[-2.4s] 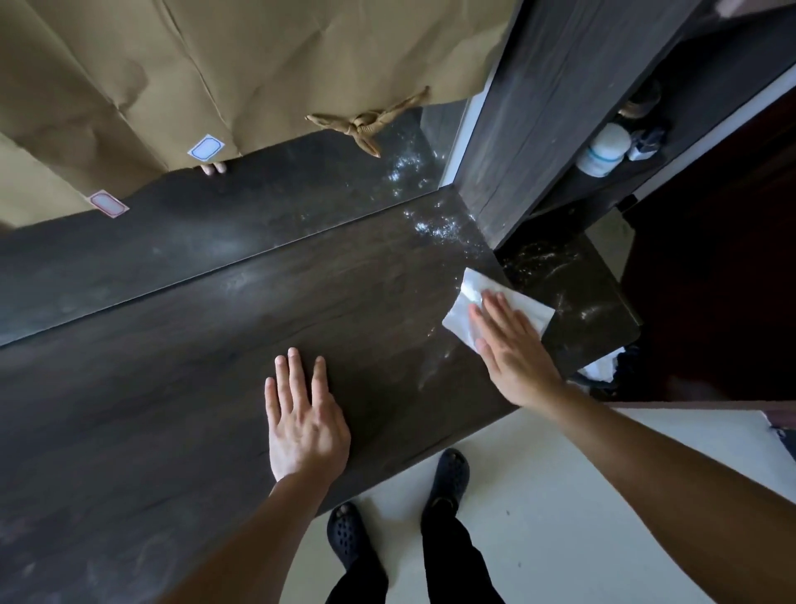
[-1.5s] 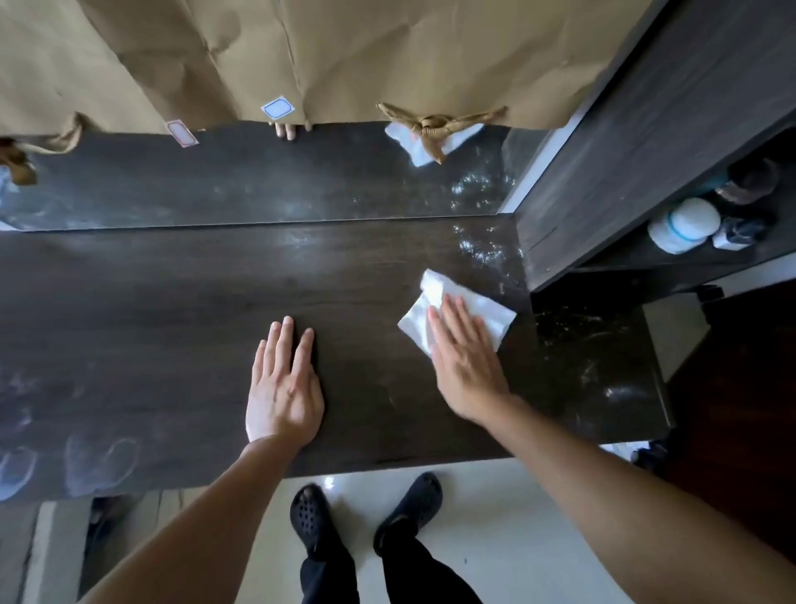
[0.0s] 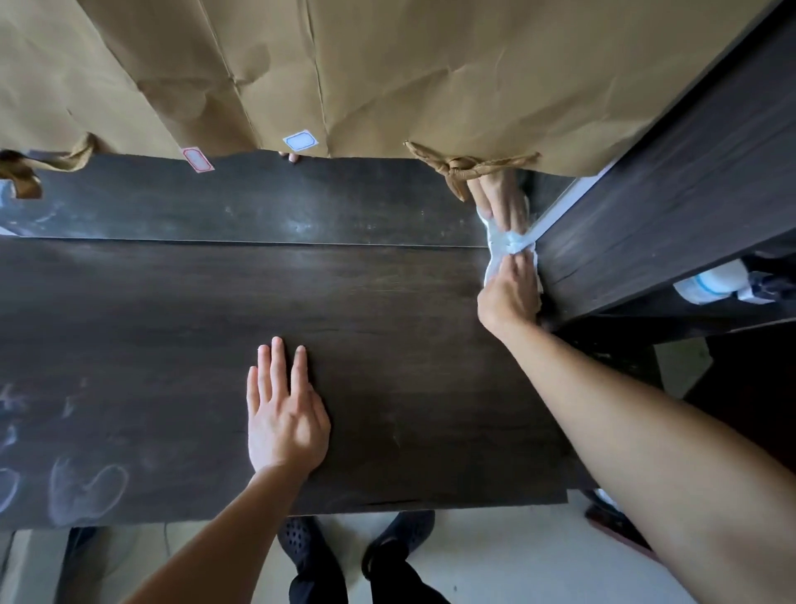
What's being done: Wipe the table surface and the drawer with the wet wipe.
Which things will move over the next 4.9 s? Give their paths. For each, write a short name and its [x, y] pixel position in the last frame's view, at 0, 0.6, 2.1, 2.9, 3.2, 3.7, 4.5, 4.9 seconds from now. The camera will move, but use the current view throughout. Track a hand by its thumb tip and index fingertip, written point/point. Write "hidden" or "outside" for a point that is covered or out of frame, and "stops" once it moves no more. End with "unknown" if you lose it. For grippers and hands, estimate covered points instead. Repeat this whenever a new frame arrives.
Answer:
white wet wipe: [507, 263] [509, 280] [439, 443] [518, 438] [529, 365] [671, 419] [661, 423] [657, 410]
left hand: [307, 391]/[294, 354] [307, 394]/[294, 354] [247, 444]/[251, 404] [263, 467]/[265, 415] [336, 477]/[343, 432] [533, 428]/[522, 394] [541, 425]/[519, 385] [533, 426]/[518, 387]
right hand: [499, 278]/[513, 255] [494, 305]/[509, 277] [451, 471]/[439, 452] [518, 459]/[521, 434] [529, 388]/[532, 363] [696, 411]/[685, 394] [650, 455]/[656, 418] [653, 446]/[654, 409]

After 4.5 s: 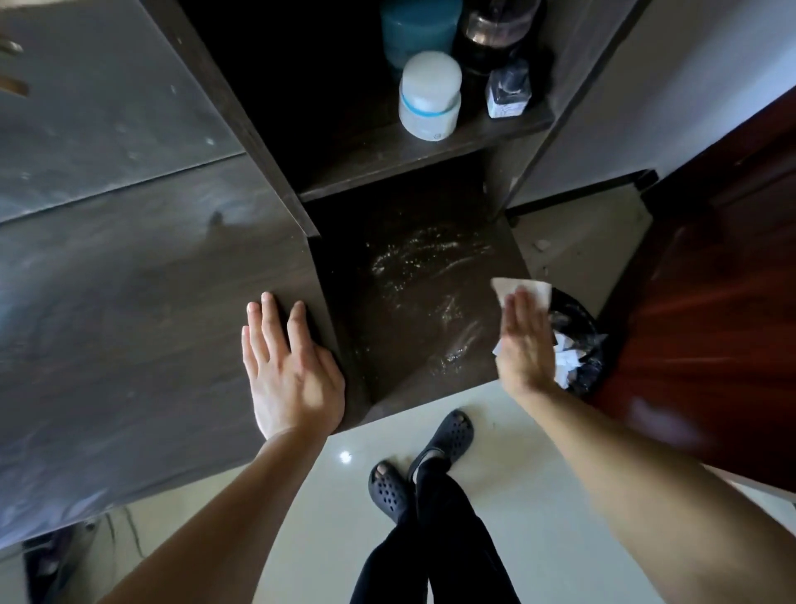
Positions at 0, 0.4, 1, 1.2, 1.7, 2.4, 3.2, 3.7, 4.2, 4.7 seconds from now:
white wet wipe: [520, 299] [515, 287] [471, 255] [473, 250] [442, 253] [397, 238] [355, 253] [415, 309] [389, 302] [464, 293]
right hand: [515, 337]/[514, 296] [519, 327]/[512, 286] [478, 296]/[468, 251] [486, 288]/[467, 243] [476, 278]/[437, 254] [426, 263]/[391, 236] [373, 278]/[342, 252] [456, 329]/[411, 321] [430, 314]/[384, 308] [470, 291]/[457, 274]

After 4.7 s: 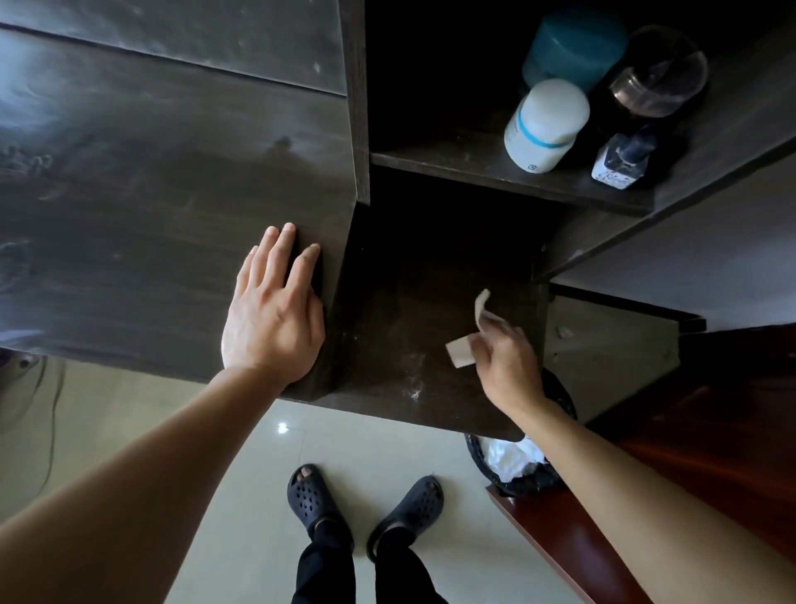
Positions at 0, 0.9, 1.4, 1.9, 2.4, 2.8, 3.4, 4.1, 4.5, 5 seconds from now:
white wet wipe: [474, 334] [447, 358] [468, 399] [397, 388] [405, 345] [368, 334] [362, 331] [361, 370] [358, 319] [334, 405]
left hand: [308, 291]/[305, 249] [307, 290]/[306, 248] [306, 290]/[306, 249] [222, 324]/[234, 278] [226, 325]/[235, 277] [224, 325]/[231, 276] [222, 322]/[223, 269] [223, 322]/[222, 270] [224, 324]/[226, 272] [224, 322]/[228, 273]
right hand: [481, 335]/[477, 312] [453, 369]/[448, 359] [476, 412]/[471, 400] [402, 404]/[392, 385] [395, 364]/[382, 352] [388, 384]/[355, 346] [373, 380]/[351, 354] [375, 391]/[348, 365] [344, 359]/[346, 327] [323, 427]/[336, 395]

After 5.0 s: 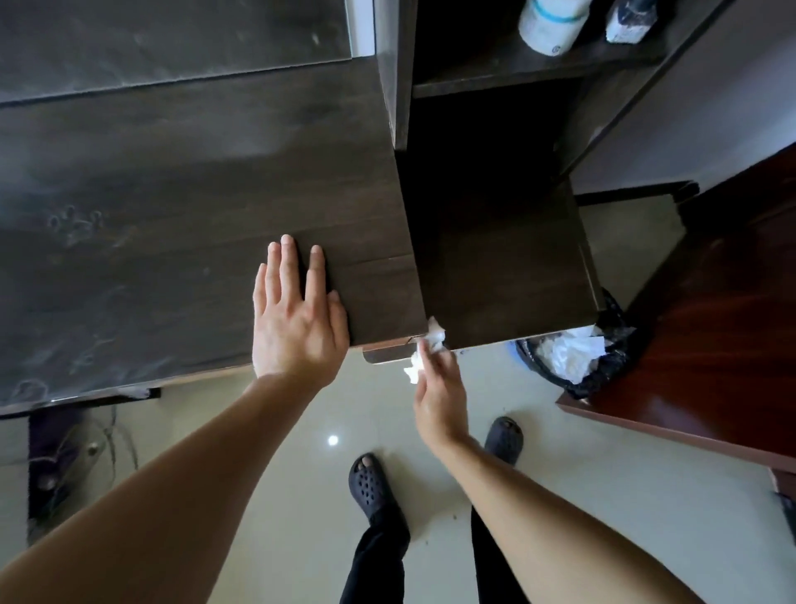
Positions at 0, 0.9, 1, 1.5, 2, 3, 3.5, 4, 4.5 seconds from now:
white wet wipe: [425, 349] [457, 356] [488, 313] [565, 283] [489, 274] [574, 284] [630, 342] [572, 360] [591, 354]
left hand: [328, 291]/[309, 251] [317, 296]/[310, 257] [318, 296]/[310, 258] [409, 244]/[389, 209] [414, 244]/[392, 213] [409, 259]/[395, 217] [566, 282]/[569, 265] [578, 273]/[574, 249] [577, 276]/[574, 251]
right hand: [424, 371]/[424, 339] [470, 359]/[468, 339] [489, 333]/[491, 318] [565, 311]/[560, 296] [513, 303]/[487, 287] [595, 313]/[569, 295] [642, 361]/[634, 354] [581, 365]/[574, 362] [585, 367]/[581, 363]

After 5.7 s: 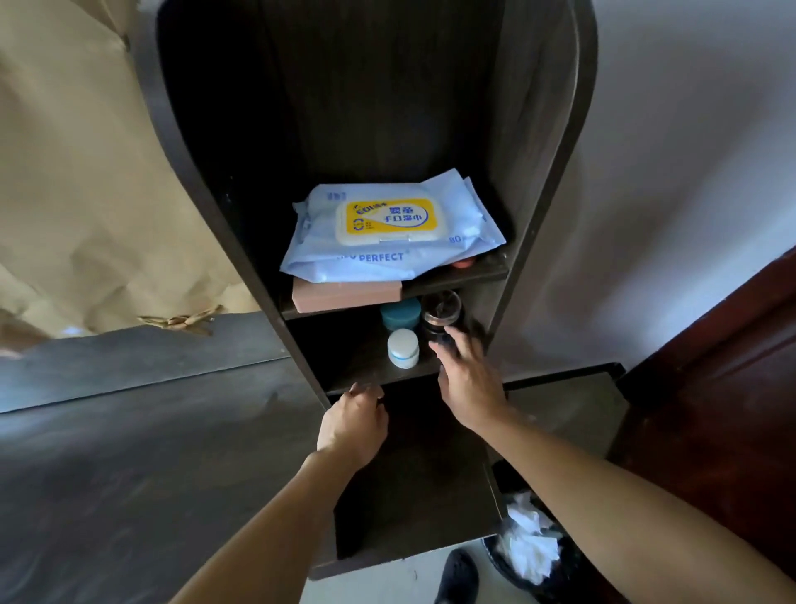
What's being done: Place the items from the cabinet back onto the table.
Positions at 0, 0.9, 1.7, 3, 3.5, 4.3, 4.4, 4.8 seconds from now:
white jar with blue band: [403, 347] [399, 362] outside outside outside stops
small square bottle with dark cap: [443, 346] [453, 382] [164, 550] outside stops
left hand: [380, 404]/[381, 389] [407, 377]/[395, 340] outside outside outside [80, 580]/[105, 565] [123, 572]/[148, 557] [303, 467]/[318, 453]
right hand: [449, 372]/[435, 344] [452, 394]/[443, 376] [150, 566]/[145, 551] outside outside outside/[234, 570] outside/[269, 571] [375, 533]/[392, 501]

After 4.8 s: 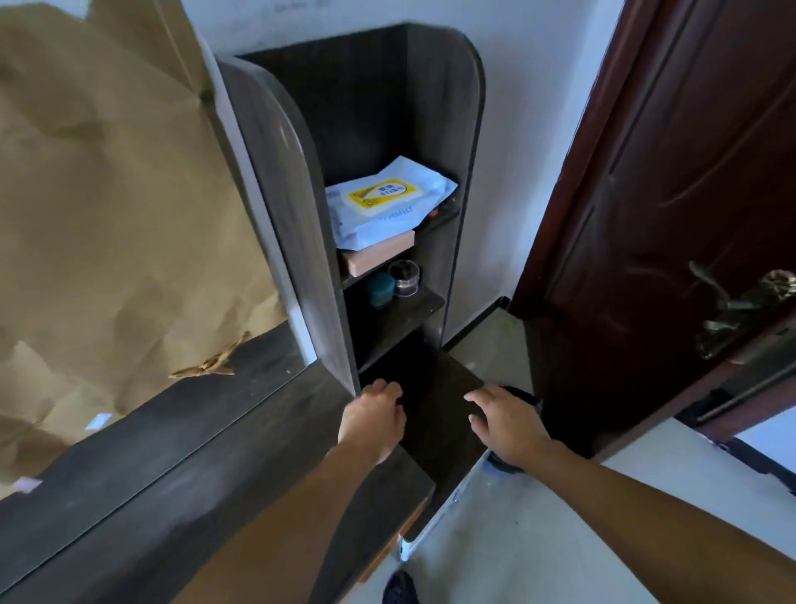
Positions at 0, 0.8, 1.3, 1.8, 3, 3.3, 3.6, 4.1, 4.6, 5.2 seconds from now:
teal jar: [379, 289] [385, 285] [384, 309] [386, 323] [358, 574] outside outside outside outside outside
clear round powder jar: [404, 278] [404, 278] [404, 278] [413, 283] [392, 440] [307, 520] outside outside [19, 603] outside
left hand: [400, 398]/[400, 388] [400, 301]/[384, 279] [400, 317]/[378, 309] [400, 328]/[374, 319] [385, 565]/[337, 558] outside outside outside outside outside
right hand: [470, 411]/[465, 391] [482, 315]/[472, 308] [454, 309]/[443, 306] [409, 302]/[398, 274] [399, 454]/[375, 435] [316, 531]/[289, 514] outside outside/[98, 600] outside/[40, 588] [69, 598]/[78, 571]

